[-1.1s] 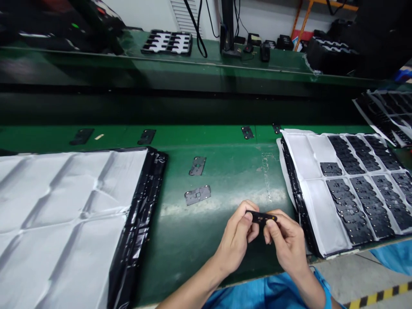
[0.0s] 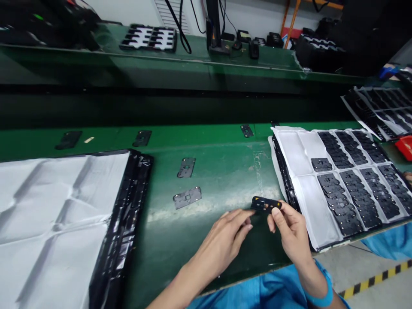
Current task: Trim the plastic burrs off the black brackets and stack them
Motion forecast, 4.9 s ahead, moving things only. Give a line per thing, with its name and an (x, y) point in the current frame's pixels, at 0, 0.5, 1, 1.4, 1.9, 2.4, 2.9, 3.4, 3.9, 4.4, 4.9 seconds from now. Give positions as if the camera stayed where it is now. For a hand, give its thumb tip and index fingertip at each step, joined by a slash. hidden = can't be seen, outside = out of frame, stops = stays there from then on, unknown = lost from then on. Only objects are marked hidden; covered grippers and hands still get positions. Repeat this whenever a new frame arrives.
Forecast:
black plastic bracket: (266, 204) (256, 213) (255, 220) (250, 223) (246, 224) (242, 227) (237, 233) (240, 220) (248, 212) (257, 205) (189, 205)
left hand: (252, 226)/(258, 220) (255, 214)/(256, 223) (251, 218)/(257, 231) (242, 213)/(249, 232) (237, 216)/(245, 234) (234, 215)/(239, 238) (232, 226)/(233, 247) (234, 219)/(240, 229) (249, 216)/(248, 222) (248, 207)/(252, 198) (182, 200)/(183, 201)
right hand: (273, 207)/(270, 220) (268, 209)/(260, 211) (267, 211)/(261, 221) (260, 215)/(255, 224) (257, 217)/(250, 221) (254, 226)/(245, 222) (248, 224)/(244, 225) (238, 227)/(239, 219) (257, 208)/(247, 212) (265, 206)/(255, 200) (224, 217)/(219, 211)

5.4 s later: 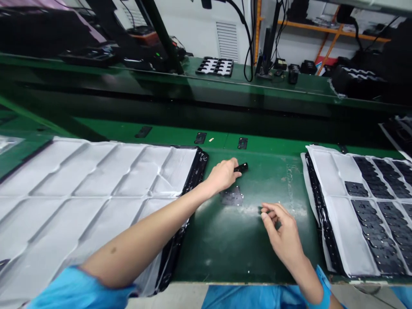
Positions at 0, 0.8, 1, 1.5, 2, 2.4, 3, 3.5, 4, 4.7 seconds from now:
black plastic bracket: (240, 168) (266, 223) (266, 223) (272, 221) (285, 217) (282, 218) (281, 217) (284, 216) (283, 216) (282, 218)
left hand: (239, 175)/(238, 173) (265, 227)/(255, 242) (266, 228)/(256, 242) (271, 225)/(263, 238) (277, 217)/(277, 231) (271, 210)/(269, 227) (269, 217)/(269, 229) (276, 222)/(278, 228) (277, 210)/(282, 212) (277, 211)/(282, 218)
right hand: (264, 212)/(260, 206) (274, 217)/(266, 225) (275, 217)/(267, 225) (279, 224)/(271, 223) (294, 217)/(291, 232) (292, 222)/(286, 237) (290, 219)/(287, 238) (294, 216)/(290, 236) (292, 220)/(287, 234) (290, 220)/(285, 234)

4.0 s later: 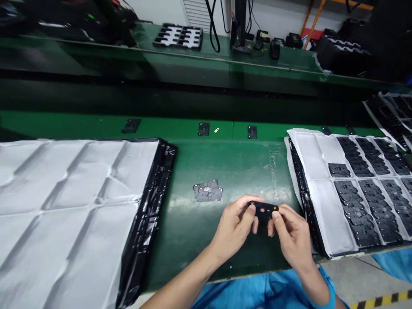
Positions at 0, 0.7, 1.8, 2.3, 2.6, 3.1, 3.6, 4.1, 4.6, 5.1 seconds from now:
black plastic bracket: (263, 210) (262, 213) (262, 222) (254, 227) (245, 231) (216, 228) (208, 206) (210, 199) (205, 201) (207, 206)
left hand: (257, 203)/(264, 204) (257, 205)/(264, 210) (255, 214)/(264, 221) (247, 218)/(258, 221) (239, 227)/(250, 225) (209, 214)/(212, 222) (198, 196)/(202, 203) (199, 198)/(203, 187) (194, 202)/(202, 190) (198, 215)/(205, 196)
right hand: (274, 212)/(268, 227) (272, 213)/(267, 227) (272, 211)/(266, 217) (263, 219)/(257, 220) (256, 216)/(253, 223) (228, 232)/(228, 224) (230, 215)/(223, 202) (218, 207)/(210, 192) (214, 209)/(202, 196) (221, 210)/(210, 207)

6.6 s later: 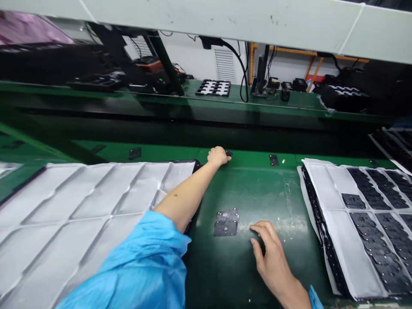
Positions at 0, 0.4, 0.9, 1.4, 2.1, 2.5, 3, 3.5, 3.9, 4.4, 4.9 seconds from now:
black plastic bracket: (228, 155) (274, 228) (304, 281) (309, 270) (312, 254) (326, 249) (326, 245) (338, 239) (332, 241) (316, 249) (319, 243)
left hand: (230, 155)/(225, 151) (260, 217)/(258, 223) (272, 258)/(270, 274) (277, 261)/(276, 274) (280, 255)/(278, 267) (286, 253)/(285, 264) (287, 250)/(286, 261) (291, 245)/(288, 255) (286, 237)/(284, 258) (277, 236)/(280, 257) (286, 251)/(288, 255)
right hand: (257, 239)/(248, 230) (277, 228)/(273, 214) (285, 250)/(274, 252) (288, 251)/(278, 257) (292, 253)/(283, 250) (298, 245)/(287, 249) (298, 246)/(289, 247) (304, 246)/(295, 245) (304, 245)/(293, 247) (298, 249)/(287, 246) (306, 243)/(295, 244)

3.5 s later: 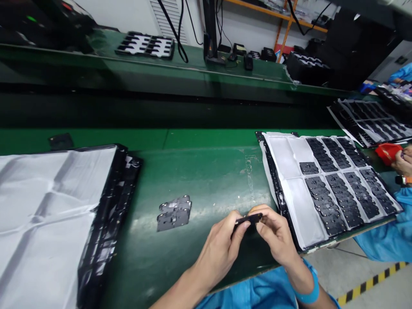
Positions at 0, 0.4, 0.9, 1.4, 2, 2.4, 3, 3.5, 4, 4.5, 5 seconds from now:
black plastic bracket: (249, 220) (247, 222) (241, 225) (248, 222) (249, 220) (245, 222) (238, 226) (241, 229) (237, 229) (234, 234) (219, 244)
left hand: (245, 223)/(242, 233) (236, 217)/(236, 237) (228, 218)/(232, 237) (240, 230)/(243, 232) (240, 212)/(251, 215) (235, 214)/(248, 217) (230, 214)/(242, 219) (233, 222)/(243, 222) (230, 224)/(240, 223) (227, 229)/(240, 227) (209, 243)/(226, 234)
right hand: (257, 220)/(248, 222) (257, 220)/(246, 224) (250, 225)/(240, 225) (259, 218)/(250, 220) (259, 220)/(249, 221) (256, 220)/(247, 223) (249, 228)/(240, 228) (249, 218)/(245, 219) (247, 219)/(242, 222) (245, 221)/(240, 227) (228, 230)/(226, 234)

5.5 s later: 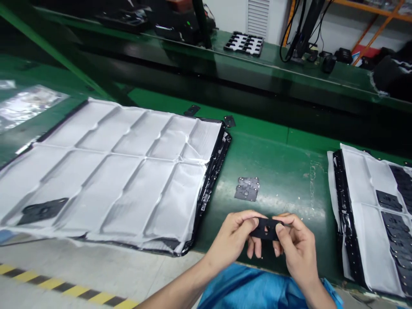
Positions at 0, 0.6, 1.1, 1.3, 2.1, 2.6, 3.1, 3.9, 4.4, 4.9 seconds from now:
black plastic bracket: (267, 229) (247, 197) stops
black plastic bracket: (42, 210) (42, 210) (42, 210) (44, 210) (245, 217) (295, 222) (307, 227) (305, 224) (307, 220) (302, 218)
left hand: (261, 219)/(271, 226) (238, 191)/(244, 190) (138, 181)/(145, 178) (46, 214)/(47, 204) (236, 222)/(239, 227) (298, 226)/(290, 241) (312, 231)/(304, 241) (305, 223)/(302, 232) (310, 219)/(304, 232) (301, 207)/(294, 222)
right hand: (277, 223)/(271, 226) (253, 205)/(251, 189) (268, 217)/(271, 205) (271, 224)/(274, 211) (263, 229)/(257, 214) (313, 222)/(298, 224) (329, 227)/(313, 228) (321, 231)/(313, 220) (325, 224)/(311, 221) (319, 225)/(309, 230)

